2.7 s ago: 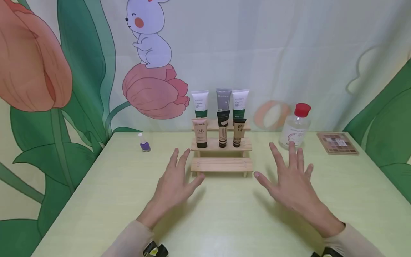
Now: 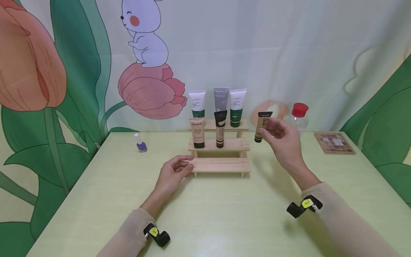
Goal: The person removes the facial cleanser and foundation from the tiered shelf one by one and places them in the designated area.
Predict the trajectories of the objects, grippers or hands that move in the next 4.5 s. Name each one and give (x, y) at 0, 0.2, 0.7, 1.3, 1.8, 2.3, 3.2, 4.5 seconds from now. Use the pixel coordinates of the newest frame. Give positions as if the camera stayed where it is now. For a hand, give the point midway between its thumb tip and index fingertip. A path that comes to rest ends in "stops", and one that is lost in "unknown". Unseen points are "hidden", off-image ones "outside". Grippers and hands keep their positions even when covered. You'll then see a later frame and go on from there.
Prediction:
tan foundation tube with black cap: (262, 126) (276, 124) (311, 128) (336, 147) (339, 166) (335, 174) (337, 175) (340, 177)
right hand: (257, 126) (270, 125) (302, 128) (326, 145) (326, 160) (324, 166) (329, 166) (243, 132)

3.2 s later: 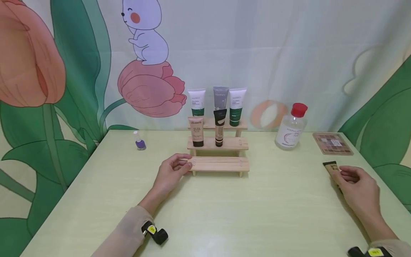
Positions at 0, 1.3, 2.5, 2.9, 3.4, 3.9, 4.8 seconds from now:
black and beige foundation tube: (220, 128) (220, 128) (221, 127) (235, 123) (272, 115) (305, 119) (315, 162)
right hand: (327, 166) (243, 131) (219, 128) (232, 124) (266, 117) (296, 119) (306, 157)

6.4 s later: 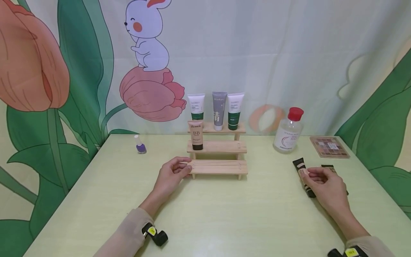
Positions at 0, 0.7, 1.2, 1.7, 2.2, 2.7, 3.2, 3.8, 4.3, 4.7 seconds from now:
pink BB cream tube: (196, 135) (196, 135) (196, 135) (196, 135) (196, 135) (197, 135) (205, 135) (250, 125) (277, 135) (277, 153)
right hand: (297, 167) (304, 157) (265, 139) (220, 133) (202, 132) (196, 132) (205, 132) (247, 125) (272, 131) (273, 147)

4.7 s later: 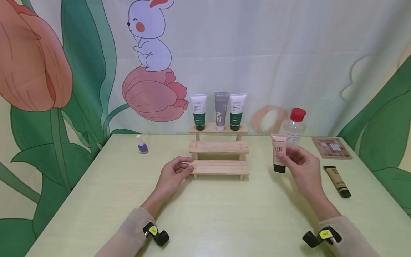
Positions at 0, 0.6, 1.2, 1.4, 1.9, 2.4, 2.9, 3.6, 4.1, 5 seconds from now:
pink BB cream tube: (279, 153) (273, 167) (272, 174) (273, 175) stops
white and green cleanser tube: (236, 111) (236, 111) (236, 111) (236, 111) (236, 111) (236, 111) (236, 111) (236, 111) (242, 112) (286, 109)
right hand: (275, 148) (269, 160) (268, 165) (270, 166) (273, 165) (273, 144) (248, 117) (233, 113) (238, 113) (278, 110)

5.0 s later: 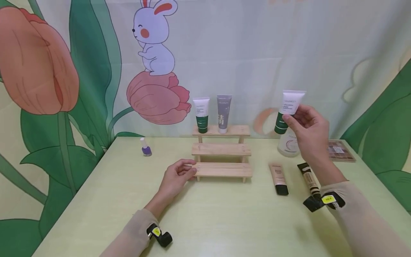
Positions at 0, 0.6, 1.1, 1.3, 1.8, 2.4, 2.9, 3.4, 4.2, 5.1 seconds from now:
white and green cleanser tube: (288, 112) (324, 121) (345, 135) (349, 143) (356, 171) (361, 203) (370, 227) (371, 233) (375, 233) (375, 233)
right hand: (280, 113) (314, 122) (333, 134) (338, 140) (346, 163) (349, 191) (356, 211) (358, 215) (385, 201) (274, 129)

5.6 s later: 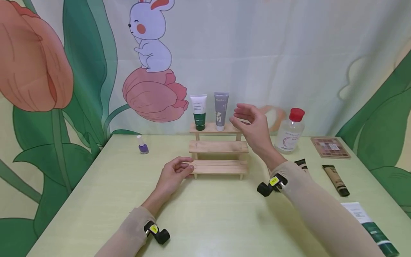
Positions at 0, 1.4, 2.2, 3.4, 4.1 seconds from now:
gray cleanser tube: (221, 111) (230, 112) (283, 126) (329, 186) (329, 217)
right hand: (232, 114) (229, 113) (278, 126) (319, 179) (318, 202)

